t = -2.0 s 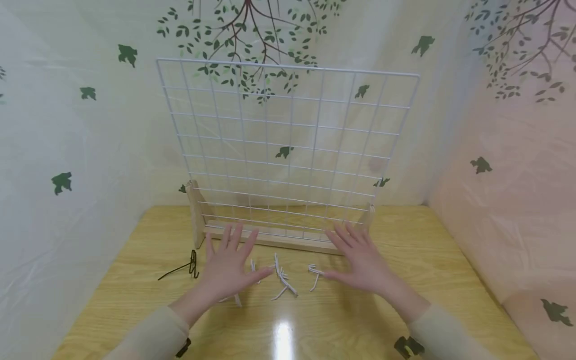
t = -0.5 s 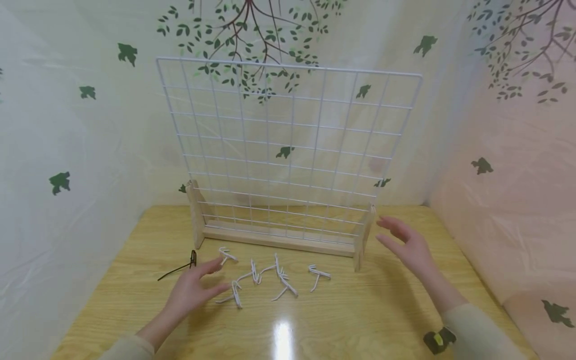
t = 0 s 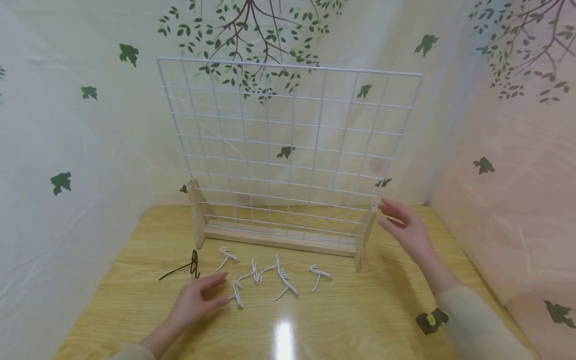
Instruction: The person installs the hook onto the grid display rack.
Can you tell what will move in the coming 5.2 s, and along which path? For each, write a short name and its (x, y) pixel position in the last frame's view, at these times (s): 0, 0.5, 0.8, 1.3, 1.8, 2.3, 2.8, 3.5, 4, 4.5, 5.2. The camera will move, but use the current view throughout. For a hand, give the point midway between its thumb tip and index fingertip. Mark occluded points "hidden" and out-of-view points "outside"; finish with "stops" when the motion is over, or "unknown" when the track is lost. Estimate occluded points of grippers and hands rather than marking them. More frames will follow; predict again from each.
white metal hook: (236, 294) (236, 294) (236, 294) (235, 296) (235, 295) (235, 294) (235, 295) (234, 294) (231, 292) (226, 276) (238, 253)
left hand: (229, 286) (231, 294) (232, 296) (231, 298) (230, 298) (230, 298) (230, 301) (228, 296) (224, 290) (220, 273) (231, 252)

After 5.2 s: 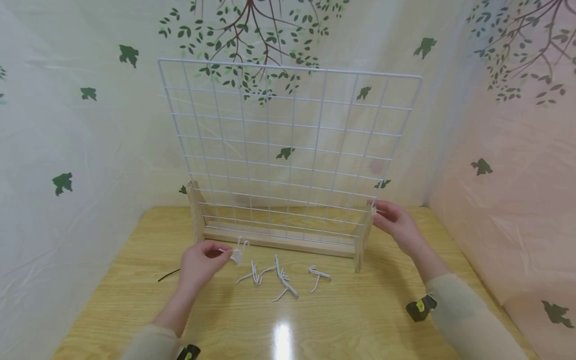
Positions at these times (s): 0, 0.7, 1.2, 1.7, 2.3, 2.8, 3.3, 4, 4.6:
white metal hook: (238, 252) (273, 233) (289, 215) (303, 205) (316, 197) (319, 192) (321, 202) stops
left hand: (231, 251) (267, 233) (282, 215) (296, 206) (311, 199) (315, 195) (320, 203) (316, 216) (306, 234)

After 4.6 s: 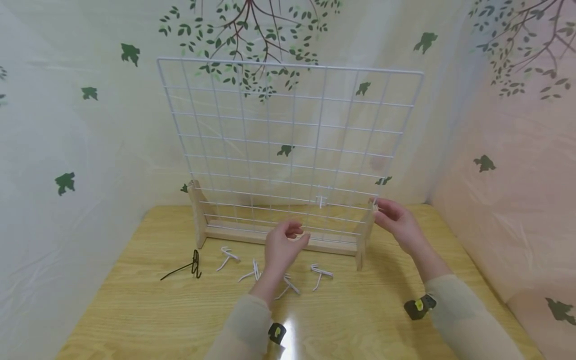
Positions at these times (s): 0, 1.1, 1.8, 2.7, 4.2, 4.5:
left hand: (306, 231) (268, 241) (255, 246) (250, 266) (252, 275) (251, 275)

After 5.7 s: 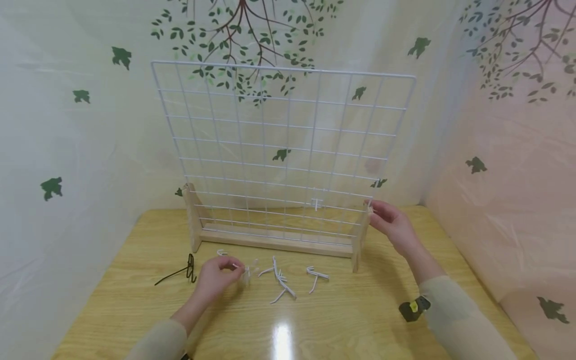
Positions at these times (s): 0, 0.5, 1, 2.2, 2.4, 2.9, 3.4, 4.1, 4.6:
white metal hook: (248, 272) (253, 264) (260, 252) (283, 214) (286, 208) (292, 198) (296, 190) (298, 196) (297, 202)
left hand: (244, 269) (248, 262) (255, 252) (275, 215) (279, 210) (285, 198) (288, 190) (296, 199) (297, 207)

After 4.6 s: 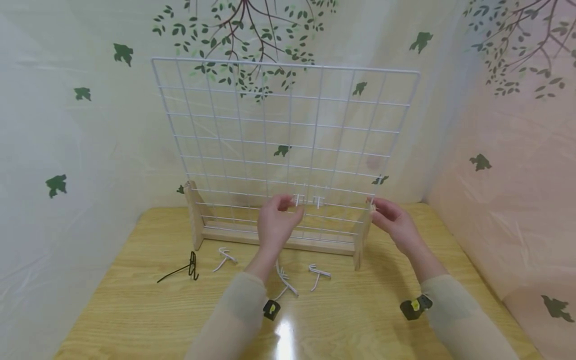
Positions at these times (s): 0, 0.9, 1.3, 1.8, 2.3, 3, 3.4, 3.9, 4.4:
left hand: (299, 205) (285, 231) (277, 243) (272, 254) (271, 262) stops

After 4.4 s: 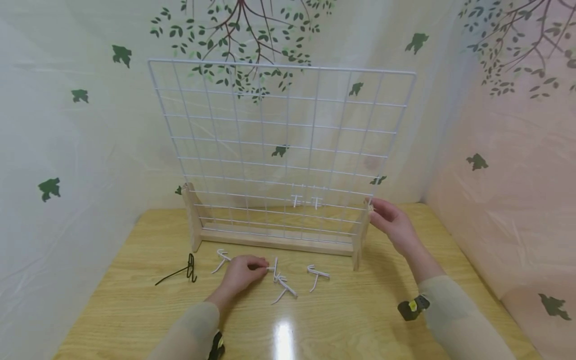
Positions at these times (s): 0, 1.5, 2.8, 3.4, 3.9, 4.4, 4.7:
white metal hook: (275, 269) (271, 256) (270, 207) (273, 193) (273, 182) (275, 193) (276, 197)
left hand: (269, 267) (266, 252) (265, 209) (268, 195) (268, 186) (274, 194) (277, 206)

